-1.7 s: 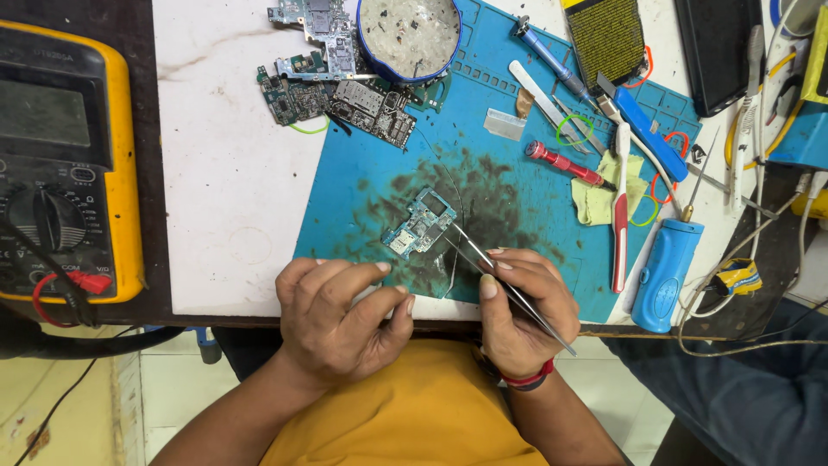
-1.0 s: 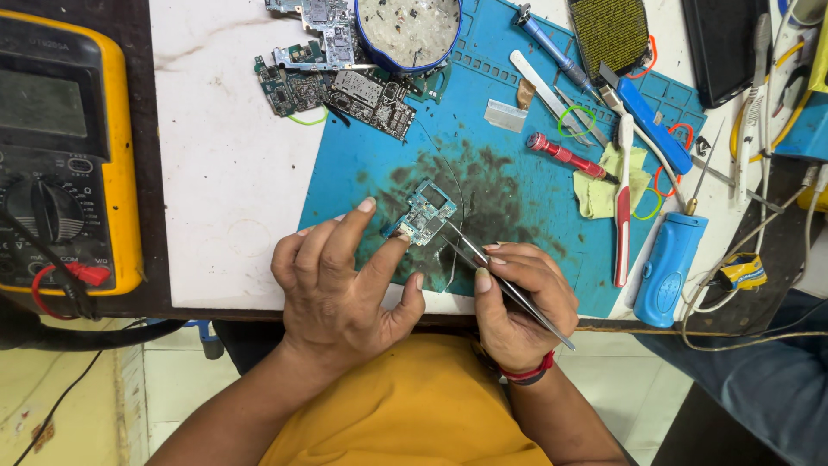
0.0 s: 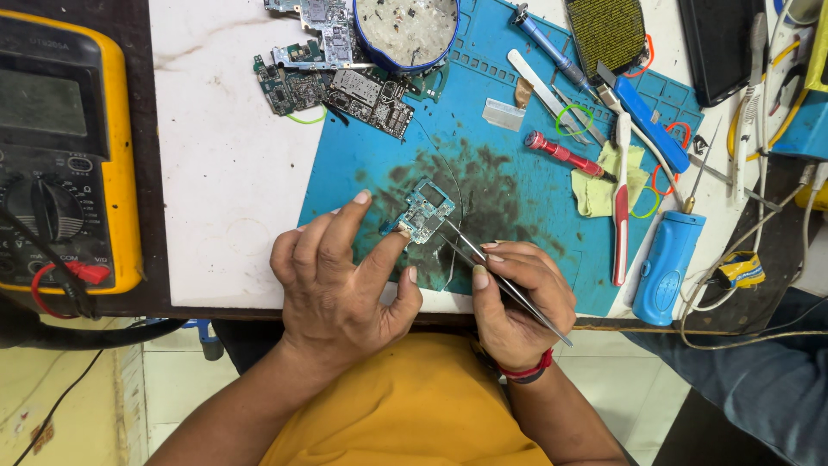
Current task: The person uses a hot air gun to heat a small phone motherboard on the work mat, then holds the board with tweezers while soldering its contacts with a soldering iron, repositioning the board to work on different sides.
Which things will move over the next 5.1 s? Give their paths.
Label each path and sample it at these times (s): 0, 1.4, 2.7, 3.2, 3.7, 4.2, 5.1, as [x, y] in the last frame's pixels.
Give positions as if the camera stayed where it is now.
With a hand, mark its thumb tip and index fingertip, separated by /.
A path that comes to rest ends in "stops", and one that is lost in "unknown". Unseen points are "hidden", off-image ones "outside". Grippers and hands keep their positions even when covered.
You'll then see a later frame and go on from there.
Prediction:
metal tweezers: [506, 282] [502, 280] [494, 278] [500, 273] [510, 263] stops
left hand: [407, 267]/[397, 232] [405, 261]/[397, 228] [404, 257]/[398, 225] [404, 252]/[389, 217] [416, 257]/[393, 235] [423, 249]/[402, 164] [413, 254]/[389, 227]
right hand: [481, 266]/[493, 260] [477, 264]/[489, 259] [468, 261]/[480, 256] [481, 257]/[495, 249] [492, 252]/[508, 241] [488, 255]/[501, 246] [493, 254]/[510, 244]

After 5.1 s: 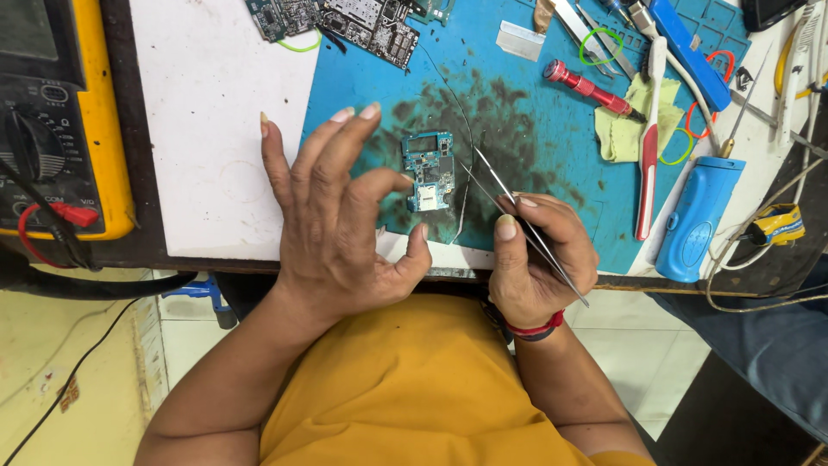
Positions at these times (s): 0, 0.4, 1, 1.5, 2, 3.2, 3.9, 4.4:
small blue phone motherboard: [430, 171] [430, 171] [432, 169] [433, 154] [434, 164] [426, 165] [430, 154] [430, 136]
metal tweezers: [525, 228] [525, 229] [533, 225] [537, 214] [544, 211] [549, 227] [546, 223] [495, 213]
left hand: [422, 217]/[396, 188] [425, 217]/[396, 122] [433, 207]/[404, 138] [445, 198]/[398, 131] [390, 130]/[356, 129] [409, 206]/[411, 134] [408, 197]/[398, 157] [414, 209]/[437, 185]
right hand: [507, 216]/[525, 204] [508, 217]/[526, 206] [515, 217]/[537, 203] [523, 210]/[545, 195] [531, 208]/[553, 189] [536, 225]/[561, 206] [532, 218]/[559, 204] [475, 207]/[493, 200]

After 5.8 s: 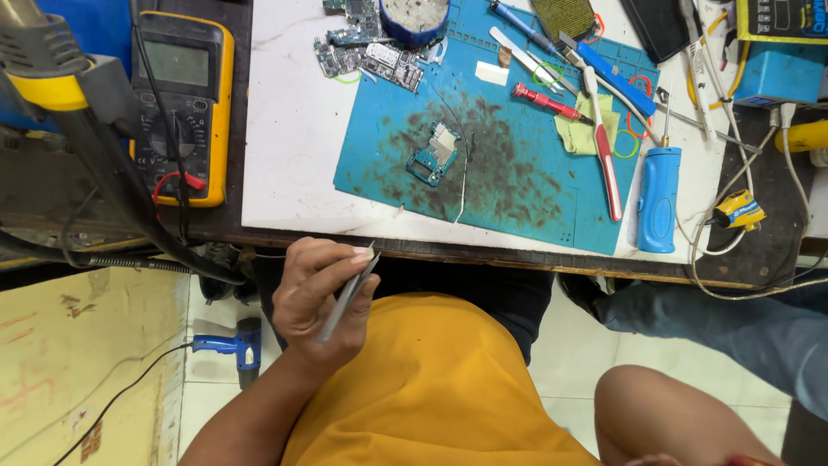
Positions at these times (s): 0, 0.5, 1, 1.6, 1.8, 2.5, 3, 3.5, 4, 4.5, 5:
small blue phone motherboard: [435, 153] [435, 153] [435, 153] [435, 153] [435, 153] [435, 153] [435, 153] [435, 153] [435, 153] [435, 153] [432, 179]
metal tweezers: [347, 295] [290, 352] [157, 373] [440, 311] [423, 284] hidden hidden hidden hidden [332, 184] [334, 205]
dark-handled soldering iron: hidden hidden [299, 74] [701, 138] [568, 171] [395, 185] [531, 214] [288, 261] [623, 164] [567, 198] [469, 196]
left hand: [379, 276]/[365, 261] [340, 317]/[318, 298] [234, 355]/[223, 331] [443, 330]/[461, 324] [438, 302]/[449, 294] [368, 356]/[371, 348] [312, 341]/[313, 340] [239, 344]/[246, 328] [250, 403]/[257, 387] [377, 199]/[373, 182] [370, 198]/[355, 183]

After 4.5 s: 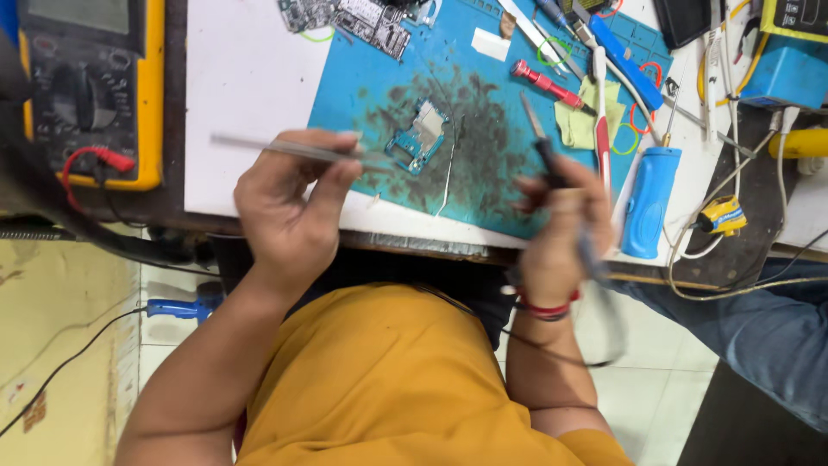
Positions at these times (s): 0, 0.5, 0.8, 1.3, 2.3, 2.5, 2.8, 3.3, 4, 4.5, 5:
small blue phone motherboard: [418, 135] [415, 152] [419, 155] stops
metal tweezers: [298, 150] [300, 174] [329, 155] [355, 167] [359, 182] [360, 180] [358, 181] [367, 171] [357, 156] stops
dark-handled soldering iron: [559, 181] [454, 172] [499, 184] [504, 264] [499, 277] [499, 277] [498, 277] [497, 272] [495, 273] [494, 272] [503, 261]
left hand: [350, 171]/[346, 150] [342, 168]/[325, 149] [373, 162]/[356, 150] [394, 167]/[377, 156] [400, 178]/[386, 168] [401, 176]/[387, 165] [401, 176]/[385, 168] [404, 170]/[390, 164] [397, 159]/[383, 150] stops
right hand: [573, 186]/[567, 160] [399, 197]/[444, 135] [465, 195]/[502, 148] [467, 225]/[481, 218] [458, 235]/[471, 231] [458, 235]/[471, 230] [456, 235]/[468, 230] [455, 231]/[467, 224] [454, 229]/[466, 223] [454, 227]/[467, 221] [467, 216]/[484, 208]

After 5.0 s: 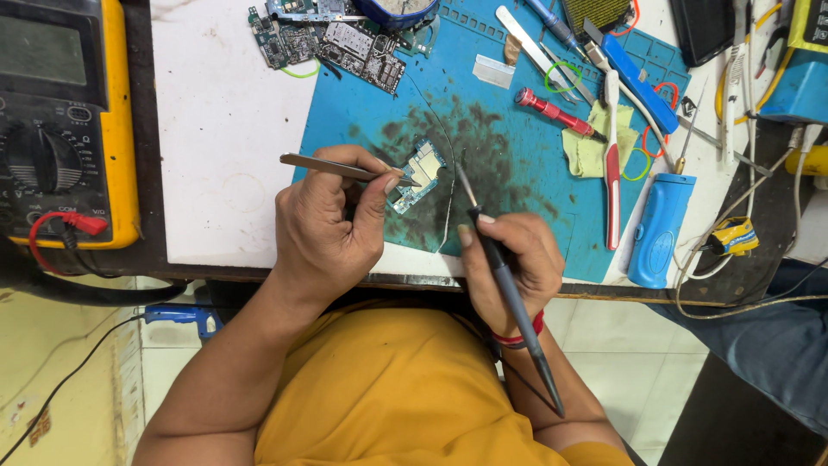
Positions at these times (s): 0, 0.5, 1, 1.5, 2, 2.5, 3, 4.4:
dark-handled soldering iron: [505, 278] [513, 291] [509, 295] [506, 295] [506, 295] [506, 294] [508, 294] [502, 300]
right hand: [466, 230]/[484, 222] [455, 230]/[470, 223] [450, 233]/[466, 226] [452, 233]/[468, 226] [454, 233]/[470, 227] [457, 235]/[470, 228] [457, 232]/[470, 225] [450, 235]/[462, 227]

